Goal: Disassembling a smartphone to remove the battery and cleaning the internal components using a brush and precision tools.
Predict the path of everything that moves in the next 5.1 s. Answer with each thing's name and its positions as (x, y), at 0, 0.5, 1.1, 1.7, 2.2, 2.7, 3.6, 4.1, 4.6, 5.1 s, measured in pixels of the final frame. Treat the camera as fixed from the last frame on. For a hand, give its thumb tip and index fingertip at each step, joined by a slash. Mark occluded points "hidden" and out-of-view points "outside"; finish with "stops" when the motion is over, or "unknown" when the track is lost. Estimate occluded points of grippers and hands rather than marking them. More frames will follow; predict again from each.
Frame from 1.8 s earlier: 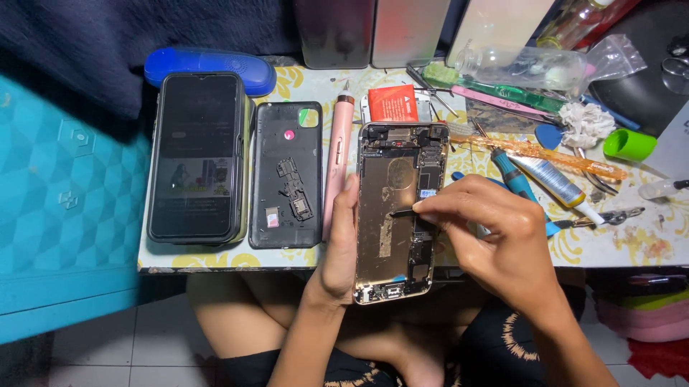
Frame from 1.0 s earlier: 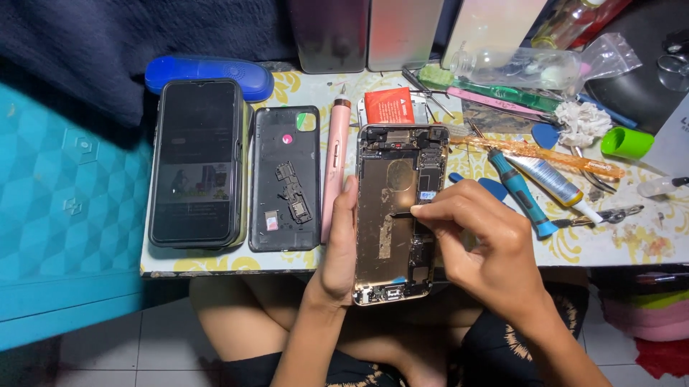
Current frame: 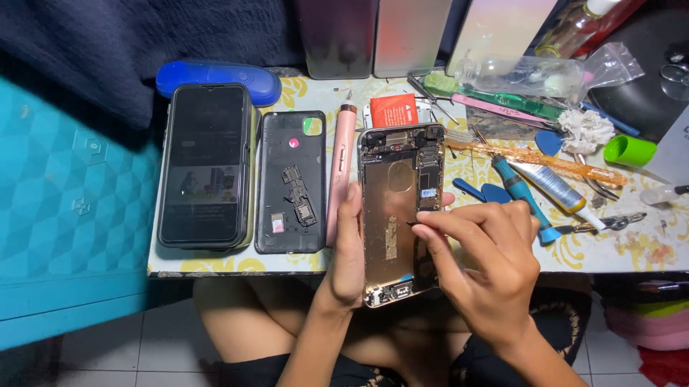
opened gold smartphone chassis: (403, 214) (401, 215) (400, 217) (400, 215) (402, 216) (402, 218) (398, 223) (407, 226) (410, 228) (411, 231)
thin black scraping tool: (415, 225) hidden hidden (441, 280) (418, 281) (461, 285) (449, 224) (427, 236) (424, 227) (415, 228)
left hand: (356, 185)/(431, 184) (359, 185)/(419, 178) (361, 185)/(431, 182) (358, 188)/(433, 185) (361, 190)/(417, 185) (356, 187)/(438, 198) (359, 195)/(402, 192) (369, 201)/(439, 197) (373, 202)/(431, 207) (376, 199)/(432, 209)
right hand: (421, 224)/(422, 217) (400, 225)/(402, 215) (394, 223)/(399, 217) (404, 232)/(405, 217) (403, 223)/(409, 226) (414, 272)/(453, 211) (468, 238)/(457, 197) (456, 252)/(445, 229) (447, 238)/(440, 234) (450, 240)/(429, 234)

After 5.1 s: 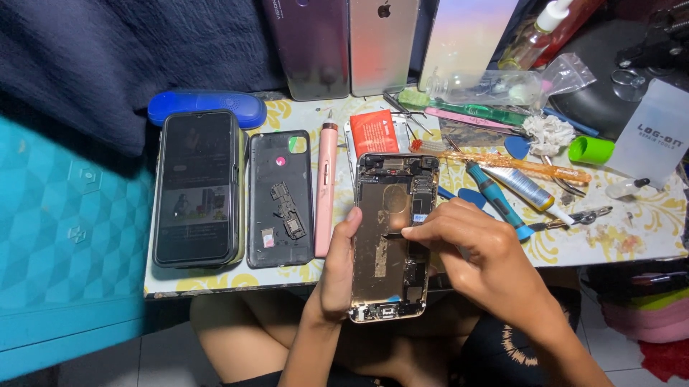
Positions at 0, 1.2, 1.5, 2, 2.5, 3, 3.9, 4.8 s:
left hand: (359, 209)/(411, 215) (355, 204)/(390, 232) (356, 204)/(390, 231) (355, 202)/(389, 234) (353, 203)/(391, 231) (353, 203)/(386, 235) (357, 201)/(391, 231) (354, 196)/(393, 227)
right hand: (429, 244)/(408, 239) (400, 232)/(415, 243) (397, 232)/(410, 242) (398, 234)/(410, 244) (403, 231)/(416, 241) (394, 232)/(407, 245) (400, 232)/(413, 243) (402, 232)/(421, 240)

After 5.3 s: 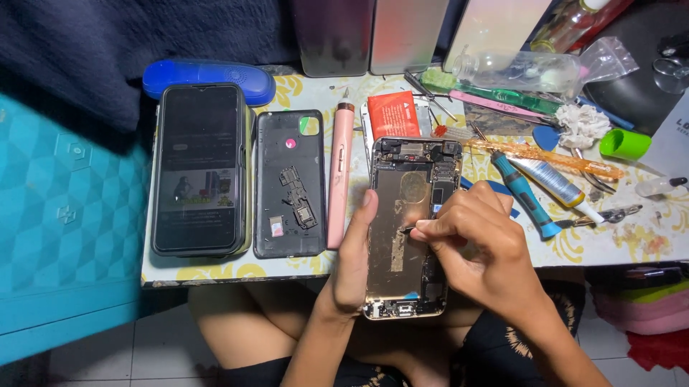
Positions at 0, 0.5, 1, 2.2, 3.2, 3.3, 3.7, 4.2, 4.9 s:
thin black scraping tool: (408, 229) (413, 236) (407, 226) (403, 236) (402, 236) (401, 238) (432, 227) (413, 272) (407, 260)
left hand: (372, 190)/(408, 229) (374, 187)/(407, 233) (372, 189)/(436, 182) (371, 188)/(428, 197) (370, 188)/(423, 211) (371, 186)/(436, 200) (376, 188)/(424, 183) (376, 196)/(450, 199) (374, 190)/(414, 183)
right hand: (414, 231)/(430, 244) (419, 236)/(432, 245) (414, 229)/(428, 241) (413, 236)/(423, 245) (408, 235)/(427, 248) (409, 236)/(427, 249) (428, 247)/(428, 221) (419, 246)/(403, 237) (415, 253)/(412, 247)

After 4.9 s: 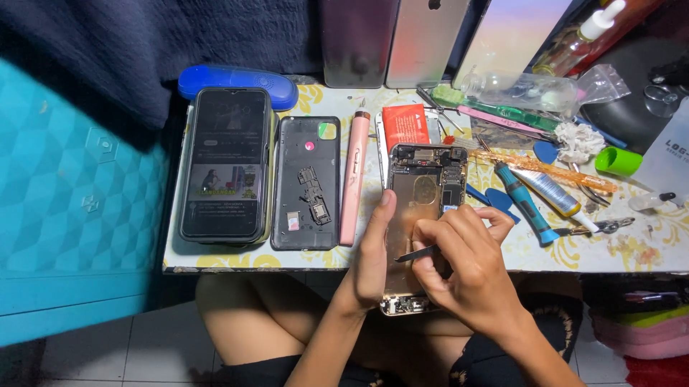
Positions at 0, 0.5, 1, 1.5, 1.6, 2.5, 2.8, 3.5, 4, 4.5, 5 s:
opened gold smartphone chassis: (422, 227) (420, 226) (413, 224) (409, 225) (409, 224) (410, 226) (409, 226) (408, 225) (418, 230) (419, 228) (425, 230)
thin black scraping tool: (418, 255) (424, 279) (496, 264) (521, 239) (523, 232) (535, 195) (526, 202) (516, 185) (425, 228) (418, 232) (419, 236)
left hand: (389, 189)/(425, 186) (385, 191)/(454, 203) (375, 187)/(445, 195) (367, 187)/(443, 190) (366, 187)/(442, 191) (369, 188)/(445, 195) (367, 188)/(444, 195) (366, 188)/(446, 200) (389, 188)/(441, 194) (386, 187)/(388, 175) (394, 187)/(441, 180)
right hand: (425, 249)/(422, 243) (429, 270)/(423, 272) (488, 267)/(468, 258) (509, 243)/(514, 237) (512, 235)/(517, 228) (533, 195)/(512, 182) (518, 176)/(518, 188) (526, 184)/(520, 188) (433, 232)/(436, 229) (431, 233)/(434, 233) (441, 235)/(424, 229)

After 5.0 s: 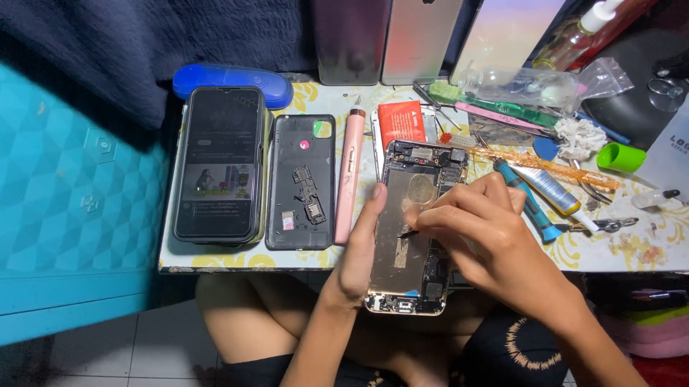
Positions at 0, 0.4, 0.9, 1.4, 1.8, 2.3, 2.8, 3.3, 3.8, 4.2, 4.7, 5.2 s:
left hand: (384, 184)/(433, 177) (379, 180)/(417, 171) (380, 178)/(425, 174) (380, 177)/(420, 204) (378, 179)/(438, 205) (378, 179)/(443, 196) (379, 178)/(445, 191) (377, 178)/(430, 191) (380, 176)/(411, 208) (377, 176)/(423, 197) (378, 175)/(433, 192) (379, 178)/(423, 183)
right hand: (432, 232)/(415, 226) (417, 231)/(415, 226) (417, 236)/(417, 236) (430, 239)/(421, 227) (417, 226)/(423, 232) (411, 229)/(434, 242) (416, 230)/(432, 236) (410, 231)/(437, 244) (414, 236)/(427, 243) (412, 233)/(434, 244) (411, 239)/(434, 252) (414, 235)/(432, 245)

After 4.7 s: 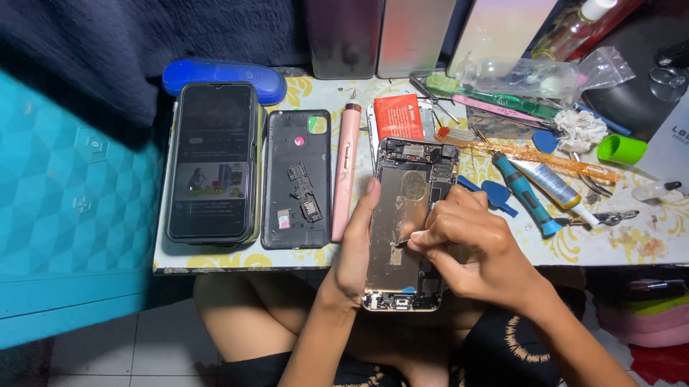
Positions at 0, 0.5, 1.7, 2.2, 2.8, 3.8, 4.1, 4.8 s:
thin black scraping tool: (403, 244) (405, 237) (400, 246) (406, 247) (400, 252) (401, 284) (401, 277) (420, 292)
left hand: (377, 175)/(434, 192) (379, 178)/(423, 182) (377, 177)/(430, 191) (380, 179)/(417, 178) (379, 176)/(428, 198) (375, 176)/(406, 173) (378, 180)/(400, 208) (368, 183)/(376, 173)
right hand: (412, 240)/(436, 254) (415, 236)/(433, 246) (409, 242)/(434, 254) (417, 246)/(435, 254) (410, 249)/(429, 258) (431, 250)/(394, 252) (437, 258)/(405, 256) (408, 271)/(402, 247)

